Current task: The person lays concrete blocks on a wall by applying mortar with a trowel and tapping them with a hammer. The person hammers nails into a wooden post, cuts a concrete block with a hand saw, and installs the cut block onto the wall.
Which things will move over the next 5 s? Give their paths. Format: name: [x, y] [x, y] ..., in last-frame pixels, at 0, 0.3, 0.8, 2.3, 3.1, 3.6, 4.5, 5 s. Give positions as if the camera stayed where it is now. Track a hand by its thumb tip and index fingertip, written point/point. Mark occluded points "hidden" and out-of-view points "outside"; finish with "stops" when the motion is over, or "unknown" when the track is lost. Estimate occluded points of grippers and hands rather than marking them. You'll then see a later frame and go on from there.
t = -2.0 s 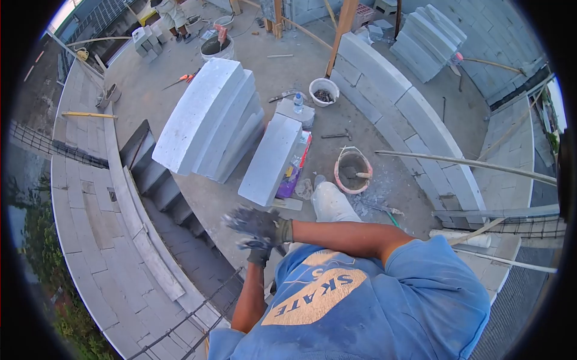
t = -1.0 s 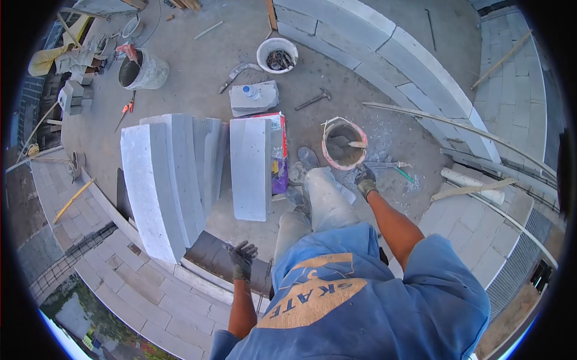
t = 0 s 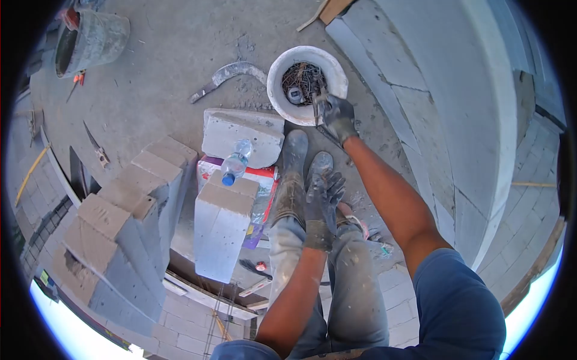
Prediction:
left hand: [319, 183]/[330, 174] [334, 159]/[337, 156] [326, 147]/[331, 144] [314, 139]/[325, 134] [310, 134]/[323, 130] [299, 135]/[314, 130] [307, 144]/[317, 140] [306, 80]/[301, 79]
right hand: [321, 102]/[321, 102] [295, 84]/[294, 80] [304, 90]/[300, 86] [297, 81]/[293, 79] [299, 82]/[301, 78] [284, 88]/[288, 84] [315, 88]/[313, 87] [313, 94]/[312, 84]

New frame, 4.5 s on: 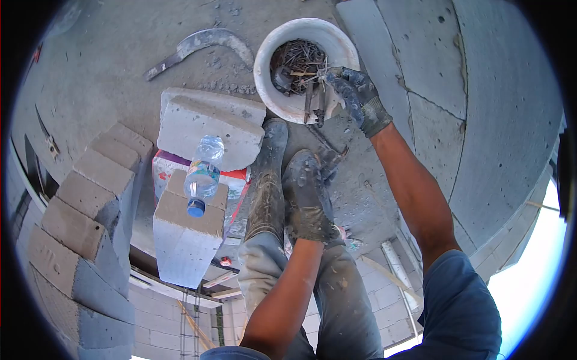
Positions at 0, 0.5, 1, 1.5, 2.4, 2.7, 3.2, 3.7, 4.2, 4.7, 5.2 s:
claw hammer: [326, 146] [327, 143] [327, 140] [344, 180] [494, 336] hidden hidden hidden hidden hidden hidden
steel nails: [323, 74] [352, 82] [495, 142] hidden hidden hidden hidden hidden hidden hidden hidden
left hand: [307, 160]/[317, 151] [325, 72]/[315, 68] [361, 181]/[348, 145] unknown
right hand: [328, 82]/[325, 79] [329, 93]/[330, 77] [338, 147]/[327, 142] [346, 170]/[343, 169] [507, 314]/[501, 320] unknown

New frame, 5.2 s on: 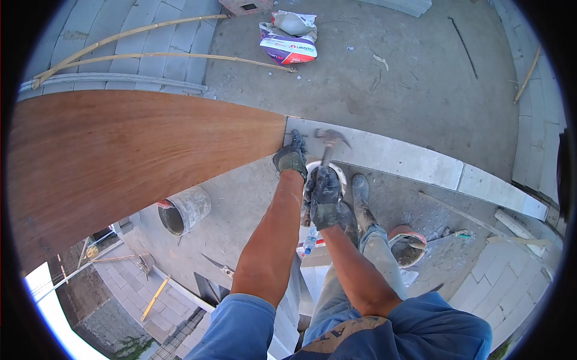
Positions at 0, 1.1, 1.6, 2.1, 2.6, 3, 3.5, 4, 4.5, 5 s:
left hand: [297, 131]/[299, 145] [294, 130]/[296, 142] [294, 130]/[295, 141] [295, 131]/[297, 142] [288, 131]/[295, 142] [293, 136]/[298, 150] [312, 254]/[324, 259] [289, 160]/[295, 177] [283, 132]/[290, 135] [284, 132]/[289, 133]
right hand: [321, 169]/[315, 174] [326, 168]/[317, 175] [327, 171]/[320, 174] [322, 173]/[319, 174] [325, 172]/[319, 175] [326, 179]/[332, 167] [311, 175]/[314, 168] [324, 173]/[316, 179] [312, 173]/[304, 179] [319, 177]/[325, 169]

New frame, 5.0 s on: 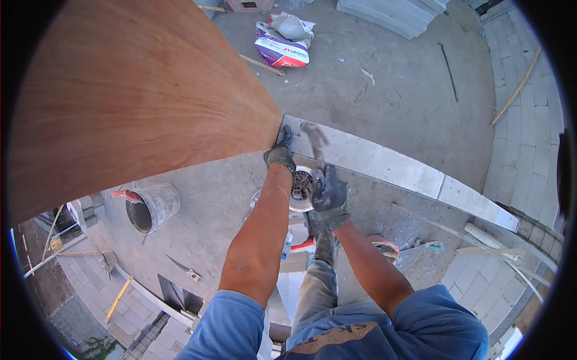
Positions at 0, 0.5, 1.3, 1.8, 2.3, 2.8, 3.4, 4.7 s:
claw hammer: [320, 160] [330, 166] [347, 209] [376, 216] [362, 185] stops
left hand: [273, 132]/[275, 134] [267, 142]/[270, 135] [281, 127]/[276, 135] [305, 192]/[303, 191] [300, 300]/[302, 297] [267, 313]/[274, 304] [336, 327]/[312, 314] outside
right hand: [316, 177]/[322, 169] [322, 176]/[314, 177] [342, 222]/[343, 220] [377, 230]/[380, 228] [399, 254]/[400, 252] [388, 244]/[386, 241] [325, 340]/[324, 337] [297, 323]/[295, 317]

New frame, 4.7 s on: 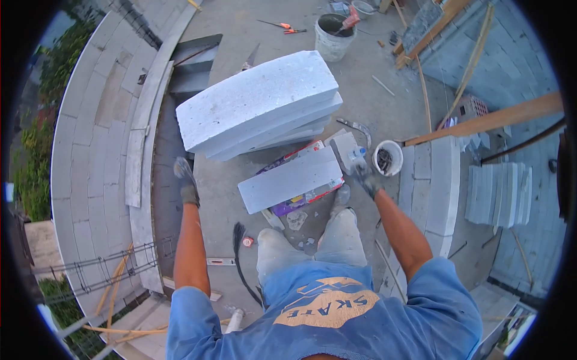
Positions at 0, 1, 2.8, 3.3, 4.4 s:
large white concrete block: [257, 99] [258, 101] [279, 263] [278, 263] [290, 266]
long cutting blade with pale handle: hidden hidden [337, 282] [336, 283] [298, 279]
left hand: [188, 172]/[183, 162] [180, 120]/[189, 118] [282, 230]/[280, 231] [279, 232]/[278, 228] [296, 248]/[292, 243]
right hand: [358, 169]/[355, 166] [321, 91]/[326, 91] [323, 305]/[328, 306] [330, 297]/[336, 298] [280, 288]/[283, 290]

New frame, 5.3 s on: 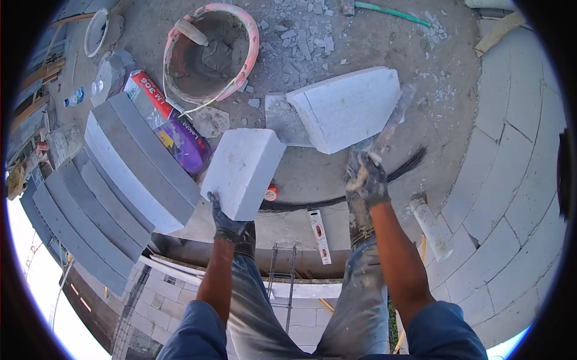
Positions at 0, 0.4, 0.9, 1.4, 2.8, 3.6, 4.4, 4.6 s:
large white concrete block: [347, 108] [347, 108] [347, 108] [347, 108] [390, 56] [337, 55] stops
small cut piece of concrete block: [242, 171] [233, 174] [231, 157] [225, 154] [231, 154] [299, 166] [346, 139] [342, 142]
long cutting blade with pale handle: [391, 126] [388, 121] [425, 123] [423, 121] [423, 121] [423, 121] [419, 129] [429, 139]
left hand: [215, 192]/[238, 182] [204, 187]/[220, 183] [213, 154]/[198, 143] [206, 141]/[188, 141] [191, 161]/[197, 158] [243, 166]/[255, 165] [331, 168]/[332, 125] [325, 170]/[326, 125]
right hand: [360, 164]/[362, 160] [370, 142]/[367, 141] [400, 155]/[402, 152] [395, 152]/[400, 149] [289, 36]/[305, 41] [335, 171]/[338, 156] [403, 154]/[412, 155] [411, 164]/[414, 164]

